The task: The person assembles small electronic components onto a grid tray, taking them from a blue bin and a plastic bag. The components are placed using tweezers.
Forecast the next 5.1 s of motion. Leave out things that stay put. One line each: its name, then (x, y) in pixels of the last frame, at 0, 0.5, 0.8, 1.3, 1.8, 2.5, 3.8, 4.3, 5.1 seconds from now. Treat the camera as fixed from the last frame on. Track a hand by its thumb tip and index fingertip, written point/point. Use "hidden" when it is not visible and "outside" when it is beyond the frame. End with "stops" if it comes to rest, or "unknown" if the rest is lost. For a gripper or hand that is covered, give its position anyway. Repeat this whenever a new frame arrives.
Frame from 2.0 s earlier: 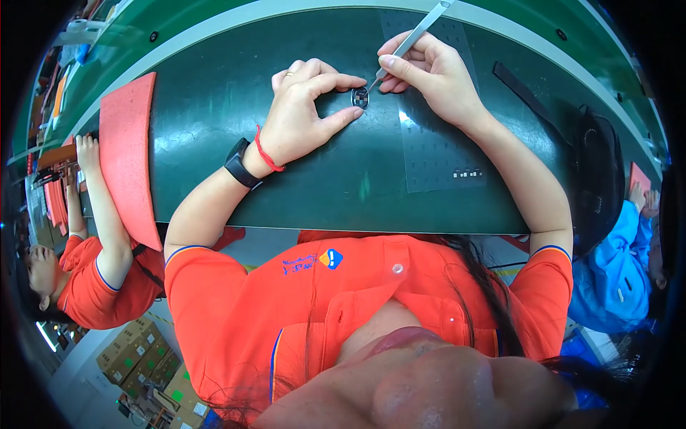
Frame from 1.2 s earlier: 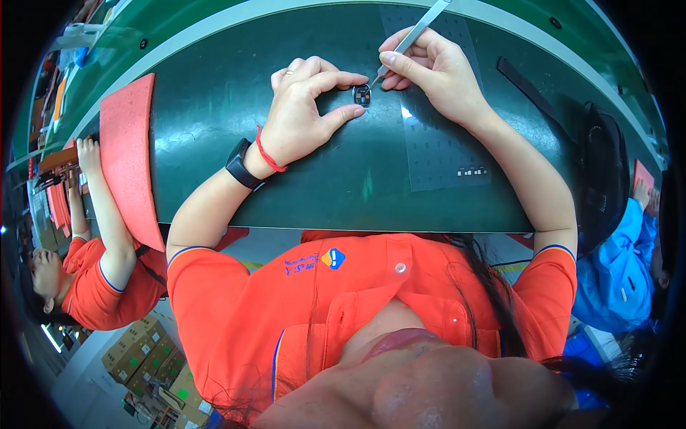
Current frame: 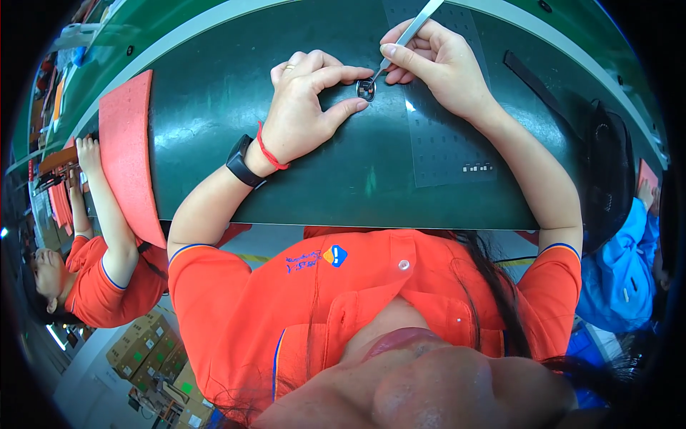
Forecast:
metal tweezers: (408, 35) (413, 35) (433, 57) (443, 46) (426, 39) (451, 22) (517, 116) (512, 114) (531, 103)
black oval plastic housing: hidden (367, 89) (365, 88) (357, 89) (359, 90) outside stops
tiny black component with metal pads: (366, 91) (366, 91) (366, 90) (365, 90) (365, 91) (381, 67) hidden hidden hidden
tiny black component with metal pads: (468, 168) (468, 168) (468, 168) (468, 168) (468, 168) (468, 168) (468, 168) (467, 167) (484, 144)
right hand: (389, 50)/(385, 45) (390, 56)/(387, 46) (391, 79)/(388, 66) (398, 69)/(394, 59) (398, 69)/(390, 56) (430, 29)/(418, 21) (493, 141)/(487, 131) (490, 137)/(484, 127) (520, 111)/(512, 105)

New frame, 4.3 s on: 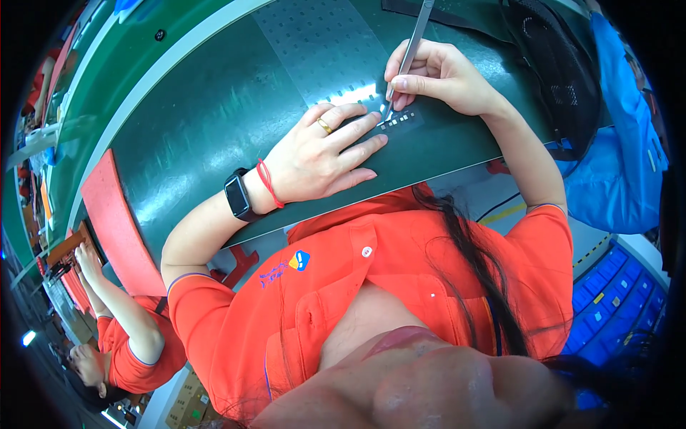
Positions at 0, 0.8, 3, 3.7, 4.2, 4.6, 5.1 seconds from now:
metal tweezers: (411, 51) (425, 31) hidden (309, 19) (311, 20) (308, 23) (306, 26)
tiny black component with metal pads: (387, 123) (393, 92) hidden (273, 88) stops
left hand: (368, 171)/(385, 139) (350, 106)/(360, 82) unknown
right hand: (398, 84)/(390, 78) (415, 44)/(409, 44) unknown

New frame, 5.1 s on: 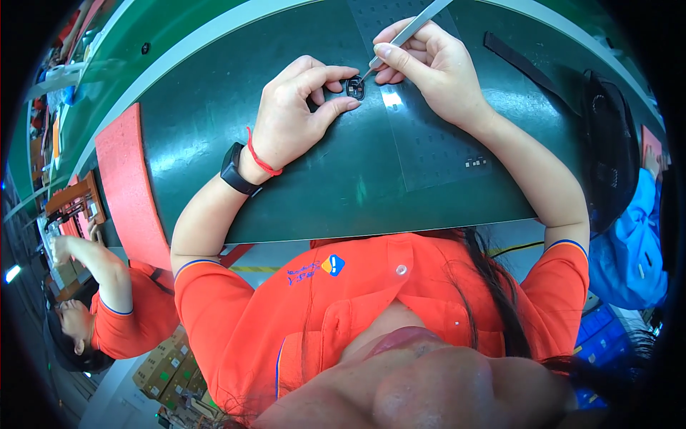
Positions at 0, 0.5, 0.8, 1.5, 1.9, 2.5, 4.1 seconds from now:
metal tweezers: (406, 34) (418, 30) (427, 65) (434, 35) (481, 49) (518, 102) (517, 98)
black oval plastic housing: (355, 87) (355, 88) (355, 88) (353, 80) outside (204, 6) (204, 6)
right hand: (385, 51)/(379, 42) (383, 59)/(378, 47) (383, 81)/(380, 71) (393, 56)/(388, 47) (457, 69)/(448, 56) (493, 127)/(486, 118) (494, 125)/(487, 115)

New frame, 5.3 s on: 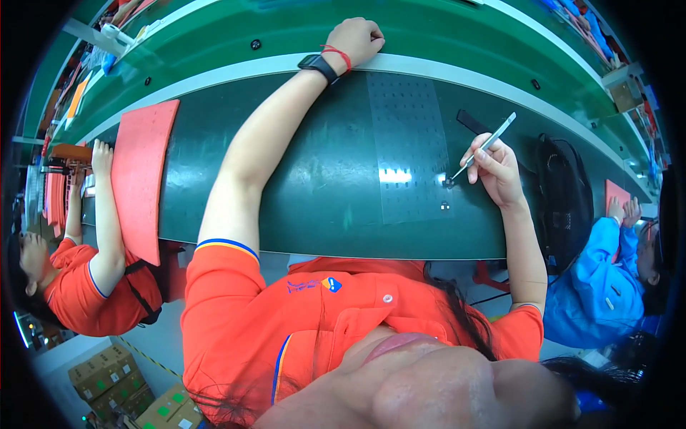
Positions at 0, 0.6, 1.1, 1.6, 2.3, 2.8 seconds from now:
metal tweezers: (486, 145) (434, 113) (412, 102) (405, 105) hidden hidden
black oval plastic housing: (462, 55) (462, 55) (462, 55) (363, 146) stops
tiny black component with metal pads: (448, 182) (397, 155) (371, 141) (363, 146) hidden hidden
left hand: (385, 42)/(378, 37) (362, 159)/(364, 132) (358, 161)/(364, 134) (358, 162)/(366, 141) unknown
right hand: (480, 151)/(474, 147) (427, 118)/(418, 116) (403, 108)/(395, 103) (390, 117)/(385, 113) unknown

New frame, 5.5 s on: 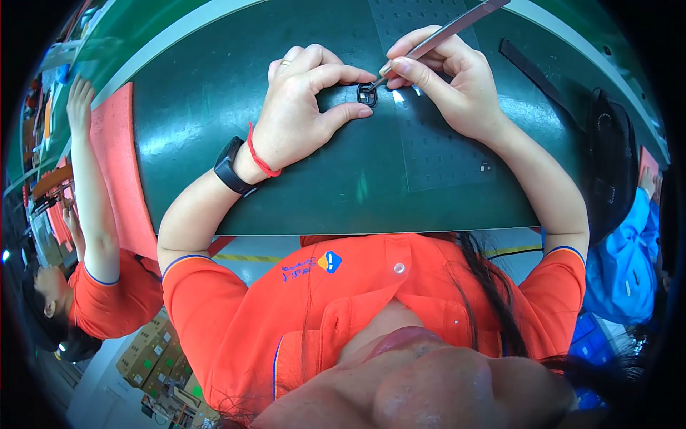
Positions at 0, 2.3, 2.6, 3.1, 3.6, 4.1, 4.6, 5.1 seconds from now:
metal tweezers: (437, 40) (439, 39) (458, 80) (461, 51) (440, 43) (435, 39) (510, 70) (542, 124)
black oval plastic housing: hidden hidden (364, 95) (355, 96) (362, 97) (373, 98) outside outside
right hand: (403, 68)/(393, 57) (405, 63)/(396, 51) (402, 90)/(398, 79) (411, 77)/(406, 66) (406, 74)/(396, 65) (403, 69)/(394, 60) (494, 85)/(484, 71) (507, 145)/(508, 132)

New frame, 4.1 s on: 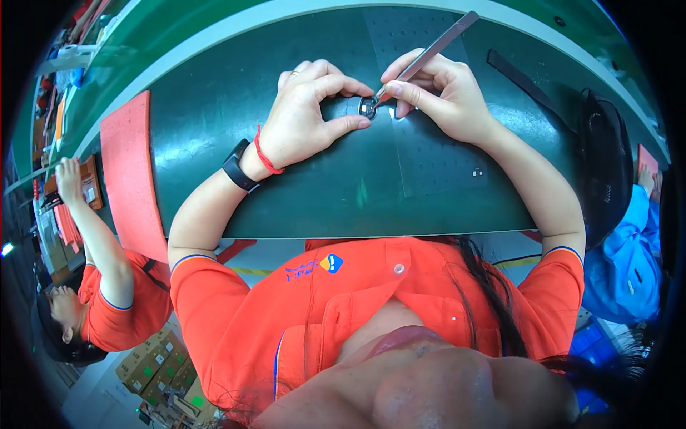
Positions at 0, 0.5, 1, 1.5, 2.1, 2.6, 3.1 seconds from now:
metal tweezers: (427, 56) (495, 79) (531, 128) (523, 119) (530, 122) (526, 122) (489, 48)
black oval plastic housing: (368, 107) outside outside stops
tiny black component with metal pads: (477, 173) (477, 173) (477, 173) (477, 173) (477, 173) (480, 176) (448, 92)
left hand: (363, 119)/(368, 92) outside (442, 213)/(473, 177) (439, 204)/(469, 173) (441, 205)/(467, 170) (441, 209)/(470, 181) outside
right hand: (399, 85)/(391, 76) (482, 94)/(472, 82) (499, 150)/(499, 138) (494, 148)/(493, 136) (503, 142)/(502, 130) (507, 139)/(505, 130) (482, 54)/(473, 45)

